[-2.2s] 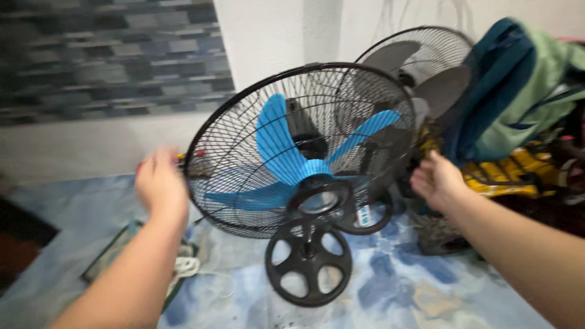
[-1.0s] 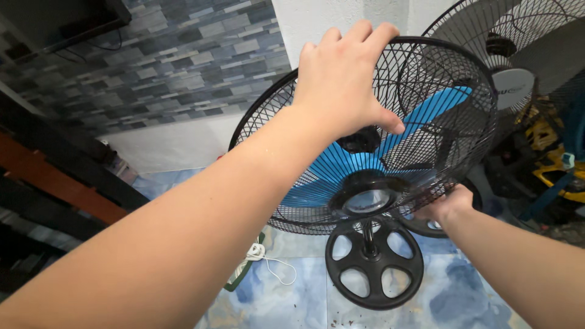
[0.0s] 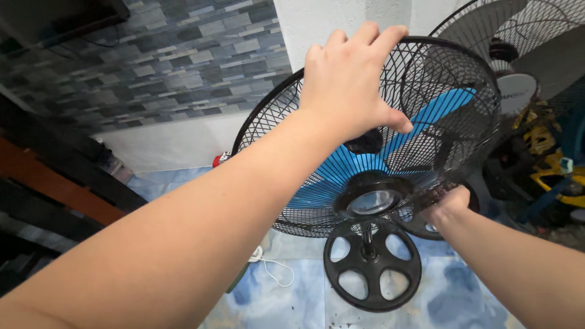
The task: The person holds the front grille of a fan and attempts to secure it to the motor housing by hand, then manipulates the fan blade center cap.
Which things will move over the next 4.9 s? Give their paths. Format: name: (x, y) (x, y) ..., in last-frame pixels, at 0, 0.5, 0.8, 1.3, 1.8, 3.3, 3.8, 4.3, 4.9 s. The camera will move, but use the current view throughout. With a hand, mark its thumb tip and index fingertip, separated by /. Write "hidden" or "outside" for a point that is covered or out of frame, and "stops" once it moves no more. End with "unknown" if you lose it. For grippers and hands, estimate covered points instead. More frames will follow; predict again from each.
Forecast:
black wire front fan grille: (370, 155) (371, 156) (370, 158) (375, 149) (342, 149) (349, 148) (339, 140) (341, 135) (336, 134)
black pedestal fan with rear grille: (366, 148) (365, 148) (365, 149) (373, 143) (364, 139) (370, 143) (365, 137) (373, 132) (372, 130)
left hand: (401, 131)/(400, 31) (406, 127)/(400, 30) (403, 129)/(397, 32) (374, 256)/(380, 246) (296, 227)/(310, 216) (306, 220)/(312, 221) (288, 197)/(306, 184) (280, 186)/(302, 173) (274, 186)/(297, 169)
right hand: (454, 177)/(433, 166) (450, 180)/(423, 169) (444, 176)/(416, 166) (514, 143)/(492, 145) (465, 25)/(438, 47) (478, 14)/(454, 46) outside/(456, 34) (497, 2)/(454, 65) outside/(457, 66)

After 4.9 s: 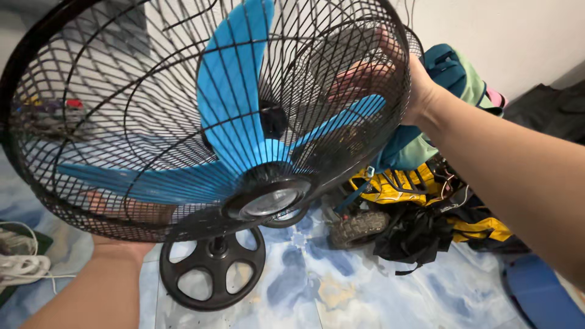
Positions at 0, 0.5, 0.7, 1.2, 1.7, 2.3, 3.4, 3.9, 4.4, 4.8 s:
black wire front fan grille: (219, 123) (229, 138) (246, 145) (242, 157) (249, 157) (241, 161) (242, 155) (246, 152) stops
black pedestal fan with rear grille: (265, 126) (253, 138) (253, 139) (250, 147) (256, 147) (246, 147) (248, 139) (248, 135) stops
left hand: (97, 185)/(140, 160) (66, 178)/(119, 168) outside/(110, 129) outside/(88, 73) outside/(94, 67) outside/(70, 94) (9, 126)/(19, 172) (13, 122)/(17, 161) outside/(14, 158) (58, 30)/(46, 37)
right hand: (384, 32)/(339, 81) (381, 51)/(343, 71) (374, 74)/(345, 85) (360, 90)/(329, 115) (360, 87)/(327, 117) (366, 82)/(337, 101) (355, 34)/(327, 69) (350, 31)/(322, 72) (356, 33)/(331, 62) (380, 65)/(364, 69)

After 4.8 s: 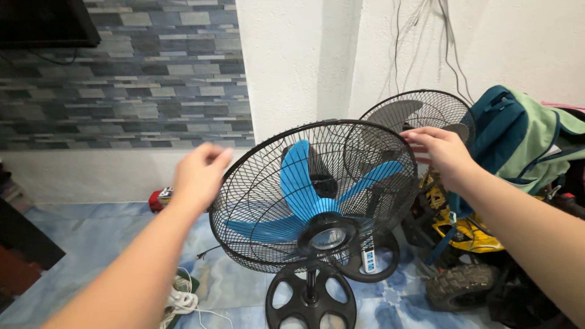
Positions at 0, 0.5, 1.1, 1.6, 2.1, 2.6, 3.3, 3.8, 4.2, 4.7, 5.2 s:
black wire front fan grille: (316, 203) (318, 205) (319, 205) (317, 204) (314, 208) (315, 208) (318, 213) (321, 204) (322, 199) (320, 190) (322, 189)
left hand: (229, 153)/(222, 156) (309, 150)/(287, 128) (315, 153)/(281, 127) (219, 168)/(214, 180) (349, 177)/(321, 126) (349, 177)/(322, 126) (347, 181)/(320, 131) (335, 300)/(345, 281) (221, 261)/(256, 255) (213, 261)/(253, 254) (217, 259)/(253, 253)
right hand: (410, 132)/(400, 136) (382, 133)/(380, 131) (378, 133)/(381, 128) (414, 154)/(406, 161) (407, 154)/(399, 167) (403, 163)/(400, 166) (399, 227)/(389, 230) (377, 238)/(361, 239) (373, 238)/(359, 240) (377, 241)/(363, 245) (368, 240)/(358, 243)

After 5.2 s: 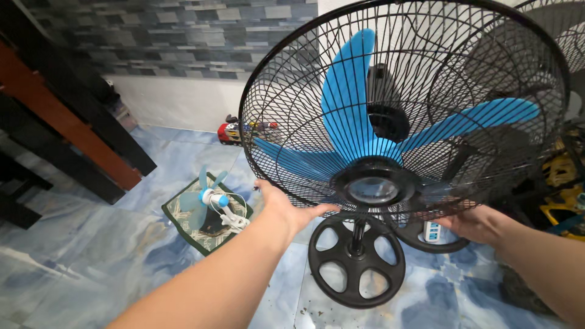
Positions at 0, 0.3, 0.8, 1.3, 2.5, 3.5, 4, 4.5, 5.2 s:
black wire front fan grille: (393, 123) (395, 126) (392, 125) (390, 125) (375, 125) (362, 282) (404, 284) (400, 274) outside
black pedestal fan with rear grille: (386, 126) (388, 127) (384, 127) (391, 124) (362, 122) (362, 122) (362, 122) (371, 113) (369, 115)
left hand: (257, 178)/(298, 181) (259, 177)/(294, 182) (256, 173)/(291, 180) (255, 180)/(302, 179) (267, 170)/(301, 168) (282, 250)/(288, 255) (325, 226)/(327, 230) (348, 227)/(350, 228) (360, 247)/(340, 169)
right hand: (441, 197)/(427, 199) (441, 196)/(428, 196) (445, 198)/(435, 199) (450, 187)/(440, 192) (515, 157)/(456, 169) (462, 189)/(457, 189) (386, 159)/(403, 164) (388, 157)/(427, 150) (381, 160)/(418, 148)

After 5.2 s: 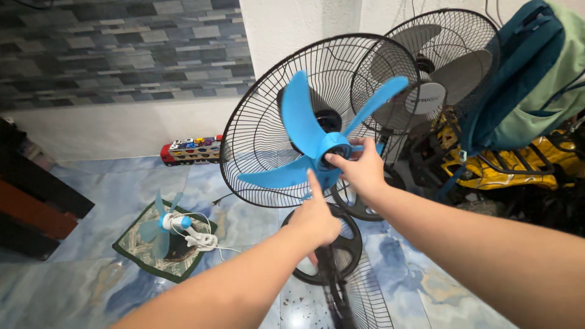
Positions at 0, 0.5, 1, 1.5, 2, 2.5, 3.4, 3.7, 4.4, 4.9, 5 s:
black wire front fan grille: (347, 288) (332, 280) (329, 269) (324, 270) (324, 270) (322, 268) stops
left hand: (329, 228)/(299, 172) (322, 225)/(309, 156) (319, 212)/(318, 142) (317, 210)/(317, 141) (315, 210)/(318, 140) stops
right hand: (328, 158)/(352, 143) (336, 154)/(361, 143) (336, 154)/(349, 155) (337, 153)/(349, 153) (334, 161)/(347, 152) (336, 163)/(338, 153) (339, 156)/(349, 157) (331, 161)/(348, 154) (335, 160)/(356, 151) (337, 156)/(353, 153) (335, 157)/(351, 155)

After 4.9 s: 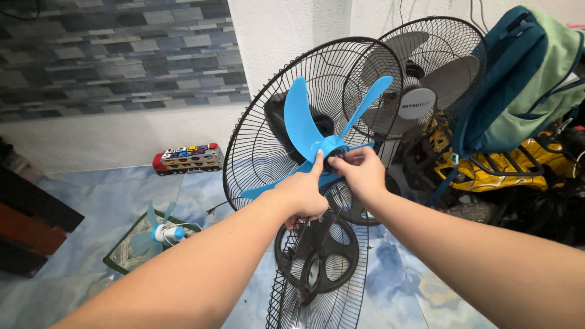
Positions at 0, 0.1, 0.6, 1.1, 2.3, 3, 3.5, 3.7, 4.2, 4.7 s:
right hand: (332, 161)/(348, 157) (330, 162)/(346, 159) (338, 158)/(346, 155) (355, 156)/(356, 148) (328, 167)/(349, 157) (343, 154)/(346, 152) (350, 160)/(351, 155) (342, 159)/(351, 150) (329, 166)/(354, 153) (326, 170)/(350, 149)

